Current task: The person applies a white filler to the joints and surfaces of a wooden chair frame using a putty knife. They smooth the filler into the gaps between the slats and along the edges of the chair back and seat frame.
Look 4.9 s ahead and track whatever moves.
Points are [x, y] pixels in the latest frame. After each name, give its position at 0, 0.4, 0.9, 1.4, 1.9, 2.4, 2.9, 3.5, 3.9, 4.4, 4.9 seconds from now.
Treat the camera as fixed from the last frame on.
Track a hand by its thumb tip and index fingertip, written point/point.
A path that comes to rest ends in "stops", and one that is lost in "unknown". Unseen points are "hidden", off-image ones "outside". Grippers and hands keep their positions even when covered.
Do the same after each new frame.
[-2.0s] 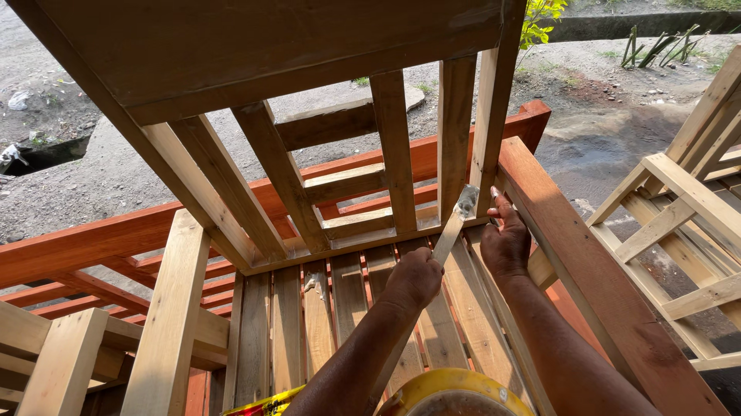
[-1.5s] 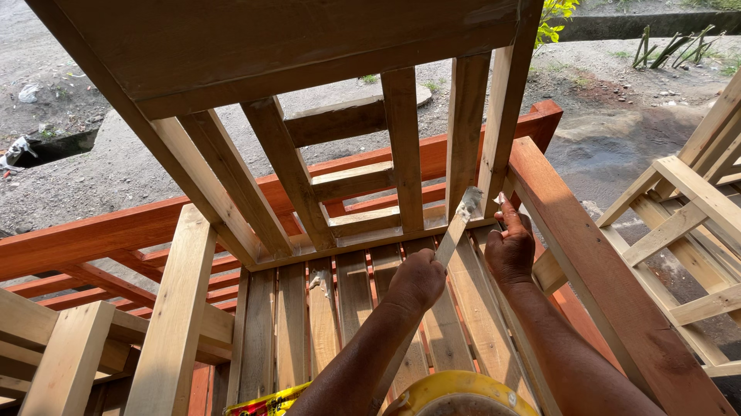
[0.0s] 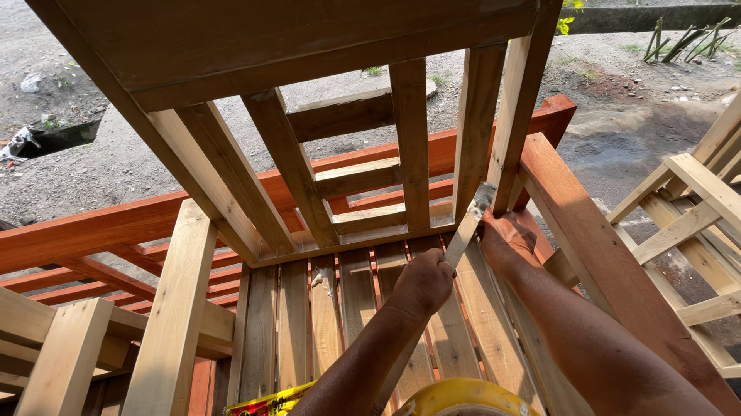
right hand: [480, 206]/[495, 228] [470, 221]/[469, 230] [476, 228]/[474, 235] [483, 237]/[486, 229] [475, 234]/[490, 226] [470, 239]/[490, 217] [471, 240]/[486, 218] [473, 237]/[485, 218] [471, 240]/[484, 218] [467, 228]/[470, 217] [474, 236]/[489, 219]

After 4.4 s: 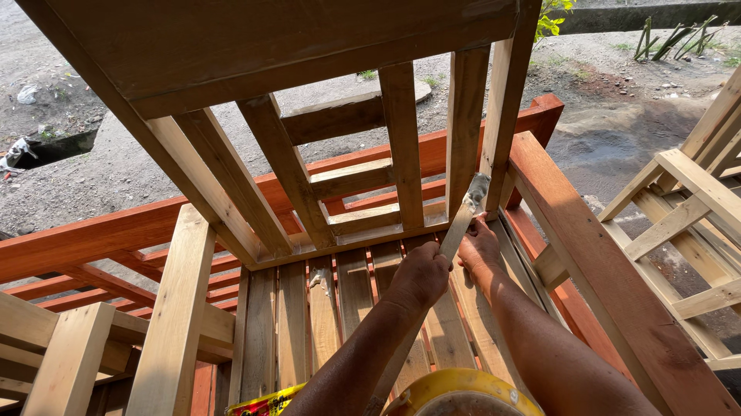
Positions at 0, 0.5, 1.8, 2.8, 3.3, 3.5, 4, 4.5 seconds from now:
right hand: [463, 227]/[466, 217] [470, 235]/[484, 218] [465, 228]/[466, 219] [469, 246]/[477, 222] [493, 220]/[491, 222] [484, 229]/[485, 234] [498, 241]/[496, 221] [486, 228]/[482, 216]

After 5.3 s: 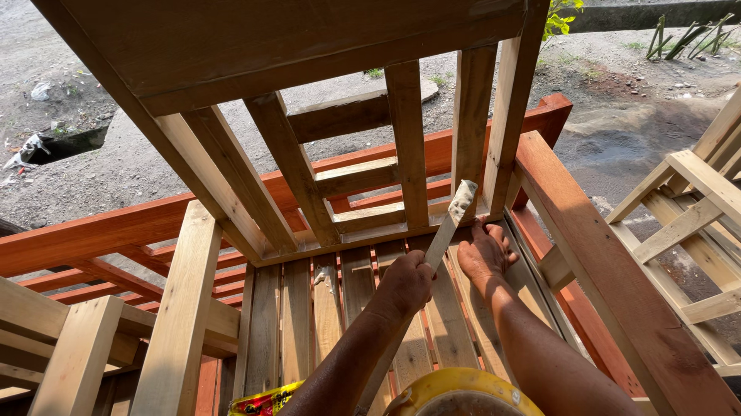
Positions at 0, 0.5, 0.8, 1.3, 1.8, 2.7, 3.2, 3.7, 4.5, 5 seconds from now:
right hand: [466, 246]/[473, 225] [447, 245]/[451, 227] [449, 250]/[455, 229] [445, 246]/[455, 223] [461, 244]/[470, 218] [462, 247]/[463, 236] [449, 250]/[445, 236] [444, 259]/[455, 242] [443, 245]/[457, 230] [443, 243]/[450, 232]

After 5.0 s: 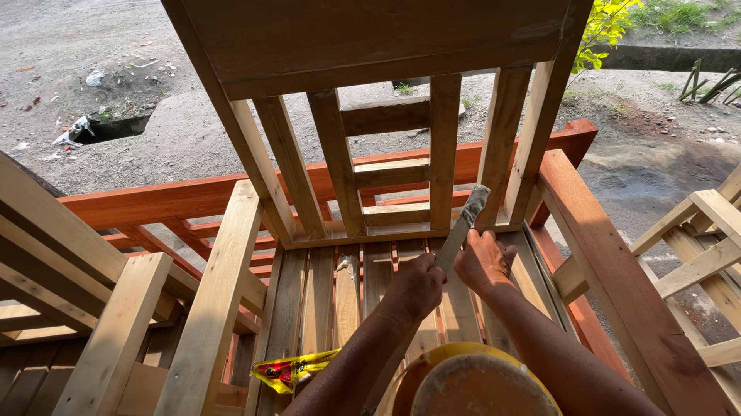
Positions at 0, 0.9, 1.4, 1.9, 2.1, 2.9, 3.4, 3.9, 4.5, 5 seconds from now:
long flat metal putty knife: [447, 254] [314, 243] [325, 258] [323, 273] [324, 274] [323, 273] [331, 273] [340, 271] [326, 257] [305, 277]
left hand: [436, 268]/[442, 276] [308, 257]/[319, 262] [319, 272]/[329, 280] [319, 286]/[330, 292] [321, 287]/[332, 292] [320, 286]/[333, 288] [328, 287]/[339, 295] [335, 286]/[344, 295] [324, 270]/[331, 279] [304, 293]/[316, 297]
right hand: [459, 251]/[467, 242] [400, 199]/[380, 202] [376, 240]/[367, 221] [370, 253]/[365, 229] [368, 239]/[360, 231] [380, 250]/[370, 231] [396, 259]/[393, 247] [397, 258]/[392, 250] [390, 265]/[391, 245] [368, 281]/[365, 262]

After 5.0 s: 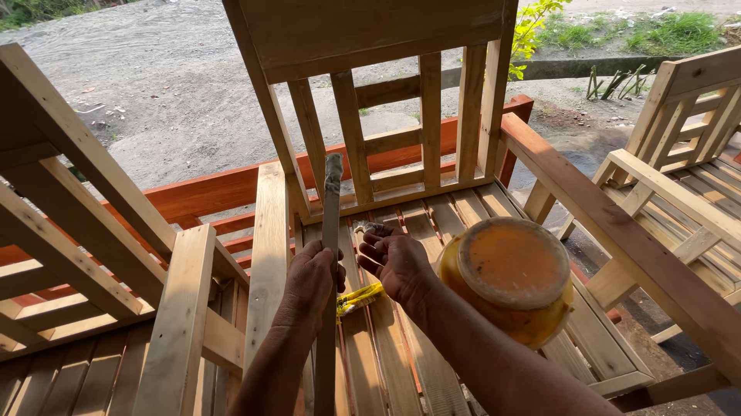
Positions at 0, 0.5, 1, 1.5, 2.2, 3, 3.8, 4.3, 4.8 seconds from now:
long flat metal putty knife: [330, 239] [381, 245] [505, 226] [538, 219] [519, 224] [522, 219] [526, 217] [519, 218] [522, 220]
left hand: [331, 253]/[342, 256] [379, 262]/[392, 270] [500, 239]/[513, 251] [539, 230]/[549, 242] [521, 236]/[531, 244] [524, 230]/[535, 242] [527, 225]/[537, 235] [521, 230]/[530, 241] [522, 231]/[532, 244]
right hand: [378, 246]/[371, 232] [443, 274]/[431, 255] [601, 218]/[586, 199] [582, 212]/[562, 196] [525, 239]/[505, 219] [556, 226]/[519, 209] [543, 226]/[512, 219] [543, 239]/[525, 215] [532, 254]/[504, 226]

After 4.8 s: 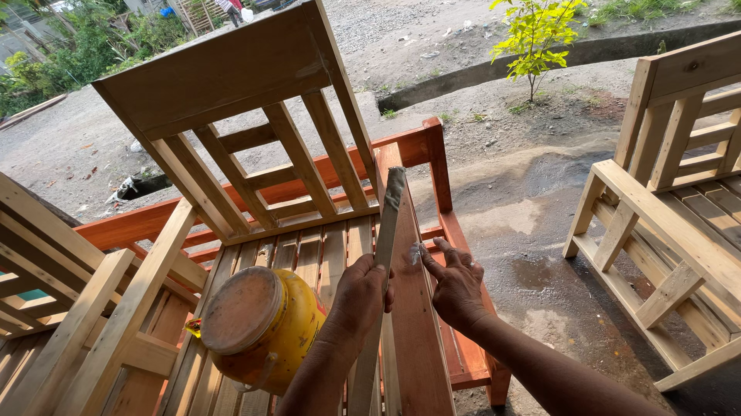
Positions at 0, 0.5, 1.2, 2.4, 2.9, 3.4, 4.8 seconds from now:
right hand: [447, 281]/[420, 251] [450, 283]/[420, 258] [452, 293]/[418, 250] [462, 244]/[420, 243] [448, 256]/[411, 258] [459, 248]/[414, 242] [449, 301]/[420, 253]

